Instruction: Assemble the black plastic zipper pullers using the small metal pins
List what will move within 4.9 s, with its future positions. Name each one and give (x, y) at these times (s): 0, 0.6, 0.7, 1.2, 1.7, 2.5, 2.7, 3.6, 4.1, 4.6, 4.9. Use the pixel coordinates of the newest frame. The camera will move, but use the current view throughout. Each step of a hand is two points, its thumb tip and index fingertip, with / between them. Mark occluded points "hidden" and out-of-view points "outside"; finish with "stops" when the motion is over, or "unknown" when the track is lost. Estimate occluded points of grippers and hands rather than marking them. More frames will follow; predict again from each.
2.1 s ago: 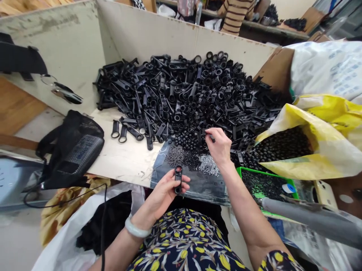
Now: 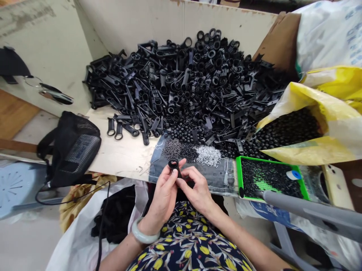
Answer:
black ring-ended puller body: (175, 170) (177, 171) (176, 170) (180, 173) (181, 174) (180, 173) (178, 171) (168, 178) (163, 175) (179, 171) (178, 170)
black plastic clip lever: (183, 178) (179, 177) (178, 176) (179, 178) (180, 177) (180, 177) (179, 175) (175, 186) (168, 179) (182, 172) (182, 171)
left hand: (180, 169)/(181, 162) (181, 171)/(184, 170) (179, 170)/(182, 168) (181, 178)/(186, 169) (179, 181)/(184, 168) (182, 181)/(184, 173) (181, 178)/(181, 168) (171, 179)/(172, 175) (164, 177)/(165, 167) (167, 142)/(168, 140) (175, 136)/(175, 137)
right hand: (179, 180)/(180, 180) (181, 181)/(181, 181) (181, 182)/(182, 178) (181, 174)/(179, 169) (175, 179)/(172, 169) (174, 175)/(170, 170) (173, 175)/(168, 167) (167, 188)/(173, 198) (176, 178)/(172, 176) (188, 176)/(184, 171) (188, 176)/(185, 171)

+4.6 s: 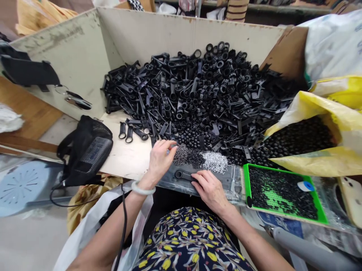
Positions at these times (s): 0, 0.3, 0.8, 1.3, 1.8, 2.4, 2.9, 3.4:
black ring-ended puller body: (186, 176) (185, 175) (190, 179) (192, 182) (192, 181) hidden hidden hidden
gray electric screwdriver: (317, 252) (317, 252) (317, 252) (317, 252) (317, 252) (317, 252) (317, 252) (325, 223)
small black plastic cap: hidden (181, 141) (196, 179) hidden hidden hidden hidden hidden
left hand: (175, 147)/(176, 145) (182, 141)/(182, 142) (193, 182)/(196, 175) (197, 182)/(198, 179) stops
right hand: (194, 182)/(190, 177) (195, 182)/(192, 176) (216, 176)/(213, 173) (210, 169)/(209, 170) (211, 171)/(209, 172) (202, 181)/(198, 180) (214, 201)/(204, 194) (272, 200)/(278, 189)

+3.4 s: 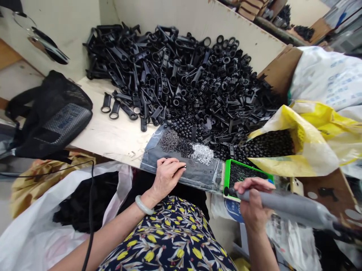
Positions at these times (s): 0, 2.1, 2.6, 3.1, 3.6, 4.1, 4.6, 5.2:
gray electric screwdriver: (288, 206) (267, 205) (280, 210) stops
black ring-ended puller body: (129, 111) (129, 111) (129, 111) (128, 111) (153, 161) (158, 168) (158, 155) (161, 153)
left hand: (184, 167)/(186, 165) (146, 177)/(149, 173) (117, 155)/(123, 146) (133, 118)/(135, 114) (155, 145)/(157, 152) (163, 168)/(166, 160) (161, 154)/(161, 157) (160, 153)/(164, 151)
right hand: (251, 188)/(256, 180) (249, 195)/(247, 189) unknown

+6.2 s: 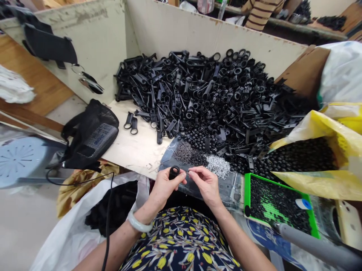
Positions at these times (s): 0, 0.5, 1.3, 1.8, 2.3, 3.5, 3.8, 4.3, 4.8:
black ring-ended puller body: (174, 173) (173, 172) (172, 177) (172, 182) (175, 183) (178, 183) (181, 184) stops
small metal pin: (188, 172) (188, 166) (185, 175) (186, 179) (188, 179) (191, 180) (193, 177) hidden hidden
left hand: (187, 173)/(185, 175) (183, 171)/(182, 173) (186, 176)/(184, 178) (187, 177)/(185, 181) (188, 177)/(186, 182) (193, 177)/(190, 181) (190, 181)/(190, 179) (189, 194)/(188, 187) (187, 194)/(186, 190)
right hand: (190, 173)/(189, 172) (190, 169)/(187, 168) (188, 176)/(186, 176) (190, 181)/(186, 177) (190, 183)/(187, 179) (192, 181)/(192, 180) (196, 181)/(194, 179) (190, 187)/(188, 185) (189, 186)/(187, 189)

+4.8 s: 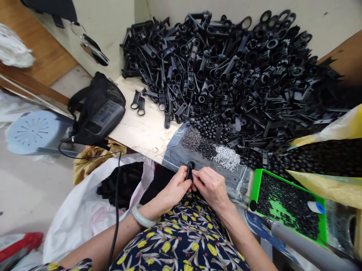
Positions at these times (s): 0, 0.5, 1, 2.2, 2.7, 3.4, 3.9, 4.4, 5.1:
black ring-ended puller body: (189, 171) (189, 170) (187, 169) (189, 166) (189, 168) (188, 169) (186, 160) (193, 157) (193, 157)
black plastic clip lever: hidden hidden hidden hidden hidden (222, 132) (224, 140) (198, 160) (196, 164)
left hand: (193, 182)/(192, 178) (190, 181)/(191, 177) (193, 181)/(192, 174) (194, 176)/(191, 175) (194, 180)/(193, 172) (193, 178)/(193, 169) (193, 169)/(192, 160) (198, 161)/(198, 154) (198, 161)/(201, 158)
right hand: (195, 175)/(193, 177) (195, 171)/(195, 177) (195, 179)/(190, 181) (189, 170)/(191, 173) (191, 179)/(193, 179) (219, 133)/(224, 131) (224, 138)/(224, 139) (202, 166)/(196, 163) (199, 176)/(197, 167)

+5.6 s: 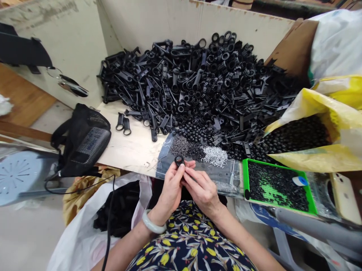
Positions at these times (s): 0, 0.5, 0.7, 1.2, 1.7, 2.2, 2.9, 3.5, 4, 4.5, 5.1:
black ring-ended puller body: (180, 165) (180, 167) (180, 170) (175, 165) (183, 169) (185, 169) (190, 173) (192, 172) (194, 173) (194, 173) (200, 175)
black plastic clip lever: (183, 172) (188, 176) (189, 181) (178, 172) (181, 174) (185, 175) (195, 173) (197, 172) (199, 174) (199, 174) hidden
small black plastic cap: hidden hidden hidden hidden hidden hidden (210, 129) (209, 144) (199, 183) (206, 185) (204, 173)
left hand: (186, 164)/(188, 163) (184, 168)/(187, 163) (184, 173)/(186, 166) (181, 167)/(184, 162) (186, 178)/(189, 168) unknown
right hand: (188, 183)/(182, 173) (181, 177)/(181, 179) (182, 179)/(180, 181) (186, 177)/(185, 165) (184, 172)/(179, 168) (188, 172)/(179, 161) (197, 176)/(198, 170) (197, 175)/(198, 169) (203, 182)/(203, 176) (213, 182)/(212, 175) (210, 167)/(209, 168)

